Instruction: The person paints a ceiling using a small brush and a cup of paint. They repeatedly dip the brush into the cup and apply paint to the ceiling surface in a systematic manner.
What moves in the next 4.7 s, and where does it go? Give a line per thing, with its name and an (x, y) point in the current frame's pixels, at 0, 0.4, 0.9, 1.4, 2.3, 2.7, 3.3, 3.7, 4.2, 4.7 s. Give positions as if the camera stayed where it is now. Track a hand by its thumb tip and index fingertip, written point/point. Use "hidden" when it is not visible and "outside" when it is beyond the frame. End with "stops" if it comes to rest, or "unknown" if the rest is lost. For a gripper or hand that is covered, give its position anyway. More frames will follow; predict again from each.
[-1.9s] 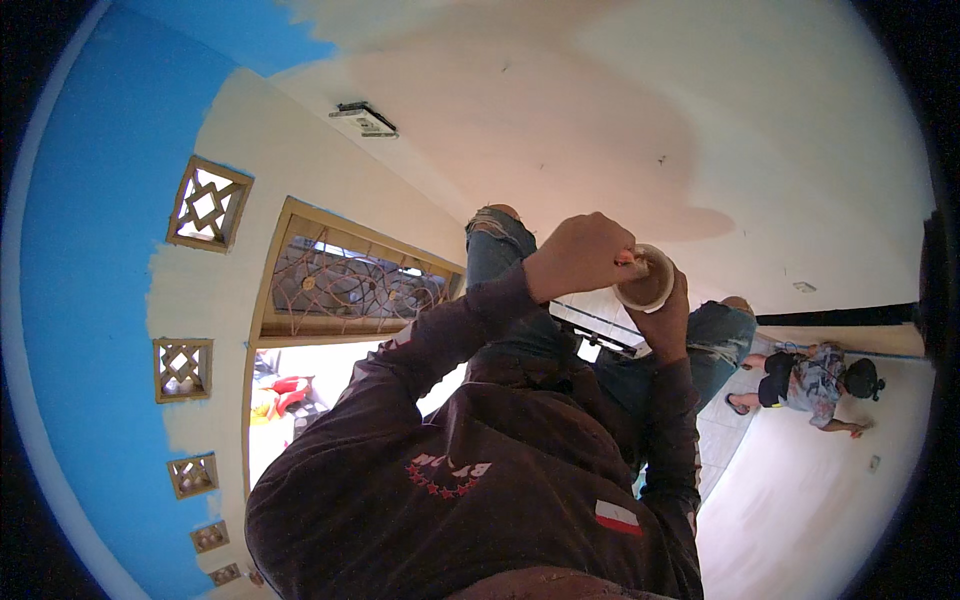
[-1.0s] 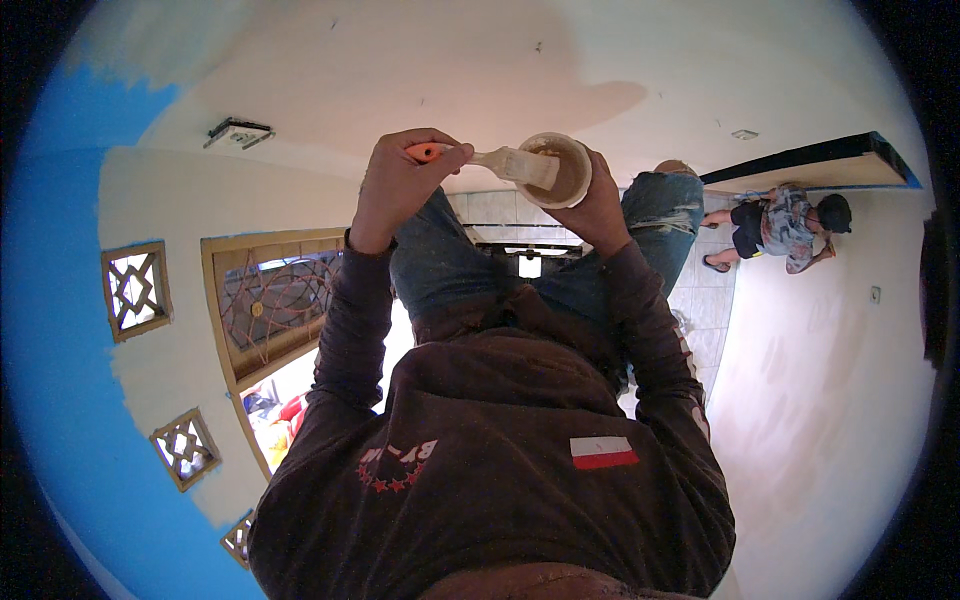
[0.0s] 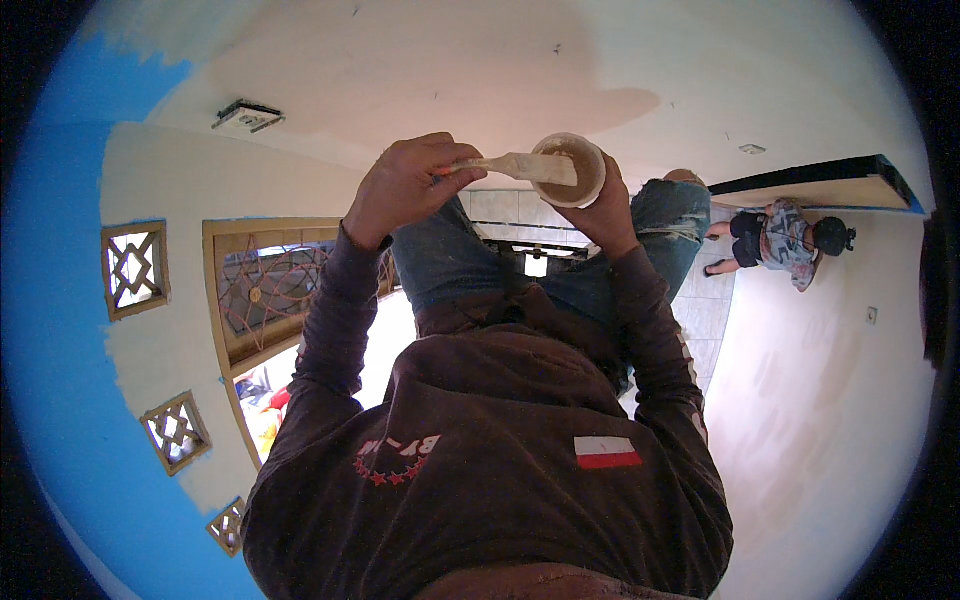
paint brush with orange-tipped handle: (507, 165) (520, 163) (519, 167) stops

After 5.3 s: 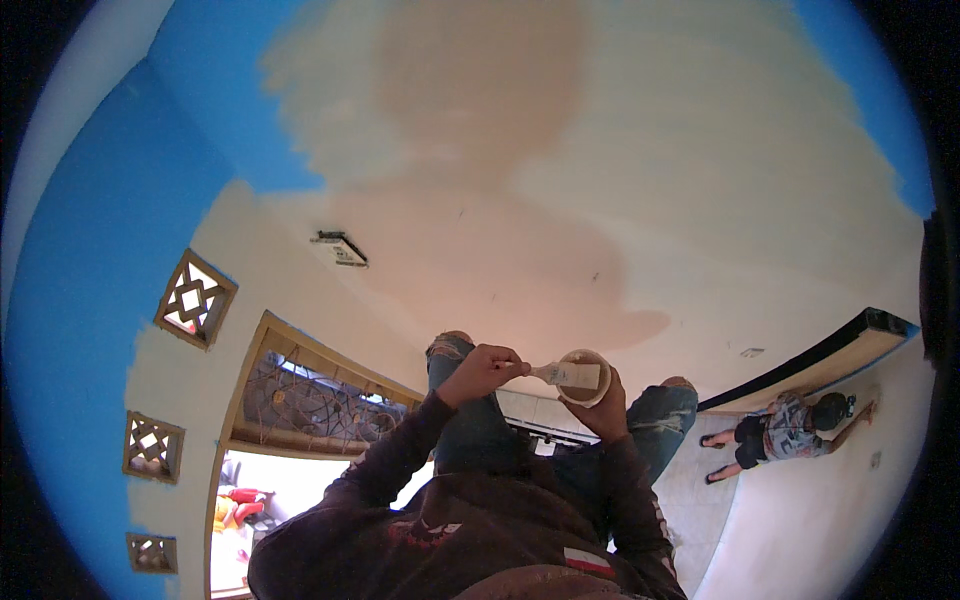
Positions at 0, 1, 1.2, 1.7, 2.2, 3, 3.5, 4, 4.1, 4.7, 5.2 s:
paint brush with orange-tipped handle: (550, 372) (554, 374) (554, 373) (553, 373) (552, 373) (553, 373) (553, 373) (535, 339) (534, 326) (515, 206) (511, 120)
plastic cup of paint: (582, 378) (587, 379) (587, 379) (587, 379) (588, 381) (588, 380) (587, 380) (593, 340) (591, 330) (586, 240) (600, 165)
left hand: (525, 366)/(521, 372) (527, 369)/(526, 374) (527, 370)/(526, 375) (529, 368)/(527, 376) (530, 366)/(528, 377) (529, 367)/(526, 377) (524, 368)/(522, 378) (505, 329)/(507, 345) (498, 318)/(502, 337) (473, 198)/(478, 227) (465, 113)/(466, 155)
right hand: (561, 400)/(591, 358) (563, 400)/(592, 361) (563, 400)/(592, 361) (563, 400)/(592, 361) (565, 400)/(594, 362) (564, 401)/(594, 361) (563, 399)/(592, 362) (568, 370)/(600, 320) (566, 360)/(597, 311) (561, 279)/(593, 213) (566, 211)/(604, 136)

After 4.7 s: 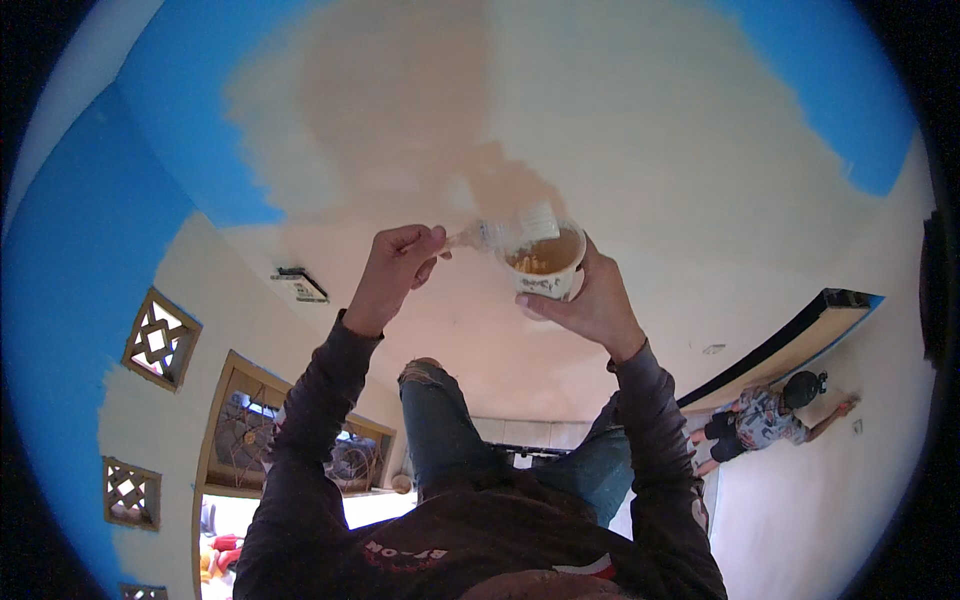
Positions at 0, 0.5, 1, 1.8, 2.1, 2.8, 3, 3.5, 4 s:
paint brush with orange-tipped handle: (477, 235) (476, 157) (492, 156) (525, 172) (538, 173) (543, 181) (544, 180) (548, 100) (579, 74)
plastic cup of paint: (545, 262) (557, 194) (562, 197) (590, 208) (600, 217) (605, 219) (610, 218) (630, 151) (642, 150)
left hand: (438, 230)/(443, 257) (434, 151)/(433, 189) (449, 147)/(450, 186) (486, 162)/(480, 196) (505, 163)/(498, 198) (514, 168)/(502, 204) (513, 164)/(501, 198) (517, 88)/(505, 123) (546, 60)/(533, 94)
right hand: (524, 300)/(549, 237) (528, 238)/(559, 167) (540, 240)/(571, 172) (567, 253)/(607, 196) (577, 260)/(612, 200) (584, 258)/(618, 205) (587, 255)/(622, 201) (609, 176)/(638, 140) (623, 175)/(642, 142)

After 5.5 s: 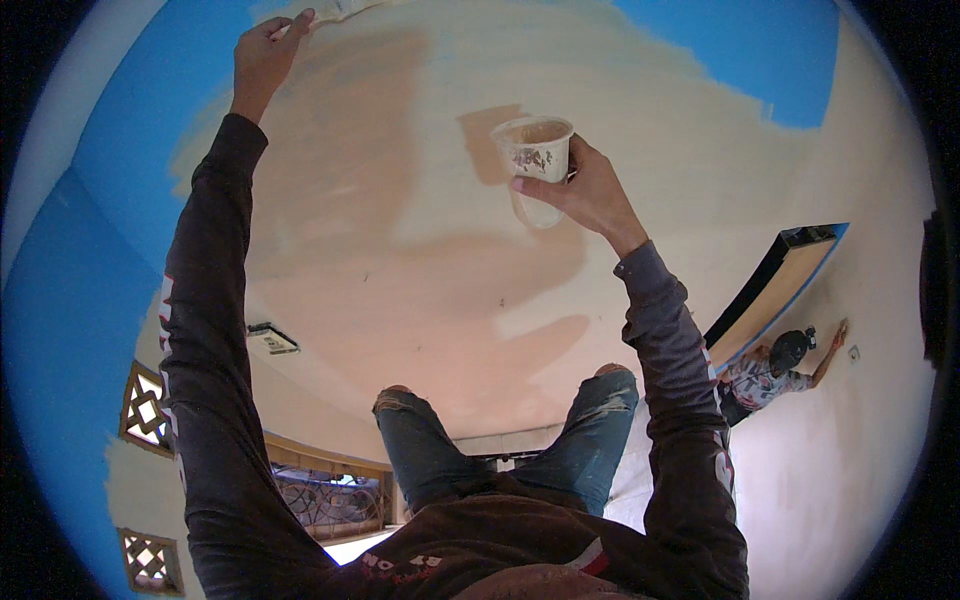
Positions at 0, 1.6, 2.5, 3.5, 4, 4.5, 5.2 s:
paint brush with orange-tipped handle: (330, 12) (268, 22) (216, 44) outside (299, 2) (223, 47) (205, 36)
plastic cup of paint: (535, 154) (514, 193) (523, 190) stops
left hand: (313, 18)/(301, 26) (250, 29)/(239, 38) (198, 49)/(188, 63) outside (287, 5)/(269, 14) (208, 53)/(197, 69) (192, 43)/(187, 58)
right hand: (516, 184)/(542, 148) (498, 223)/(521, 179) (508, 220)/(529, 179) stops

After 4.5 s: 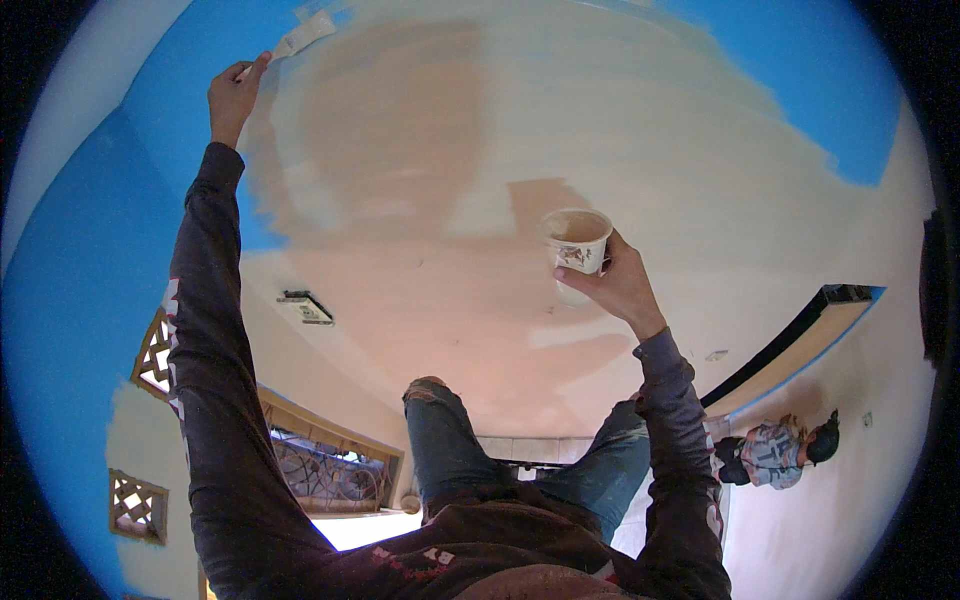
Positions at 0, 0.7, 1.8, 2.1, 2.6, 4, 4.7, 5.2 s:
paint brush with orange-tipped handle: (283, 49) (264, 39) (345, 2) outside (289, 33) (248, 66) (349, 4) (204, 95)
left hand: (268, 56)/(257, 68) (250, 47)/(245, 59) outside outside/(330, 5) (274, 39)/(259, 51) (252, 67)/(241, 79) (341, 19)/(330, 33) (204, 95)/(196, 110)

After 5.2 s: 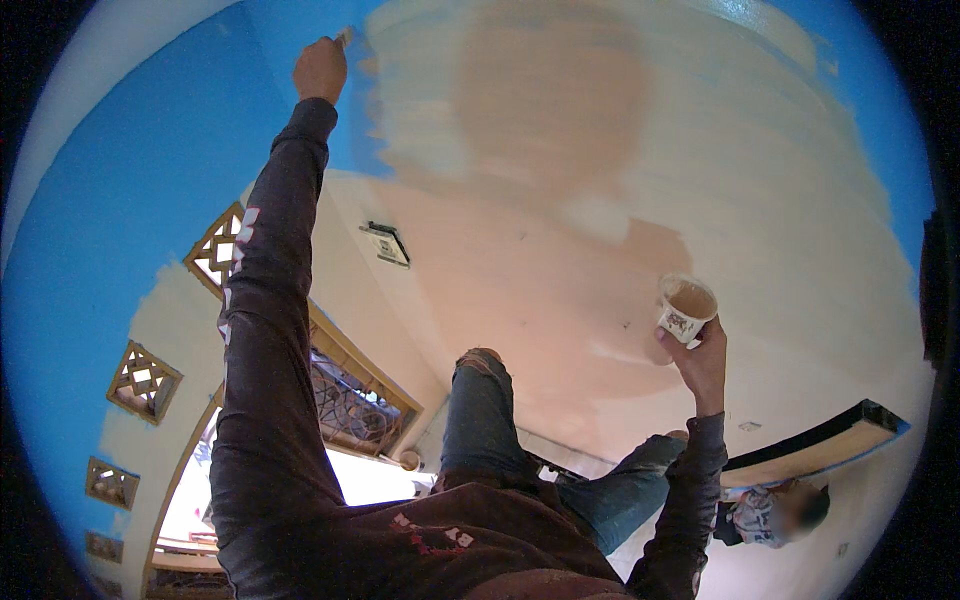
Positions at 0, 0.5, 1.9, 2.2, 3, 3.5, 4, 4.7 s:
paint brush with orange-tipped handle: (342, 39) (447, 6) (404, 6) (359, 27) (380, 20) hidden hidden (357, 36)
left hand: (342, 39)/(330, 52) (448, 11)/(430, 23) (386, 13)/(384, 14) (345, 33)/(336, 41) (381, 29)/(373, 34) (478, 4)/(459, 18) outside (350, 44)/(340, 53)

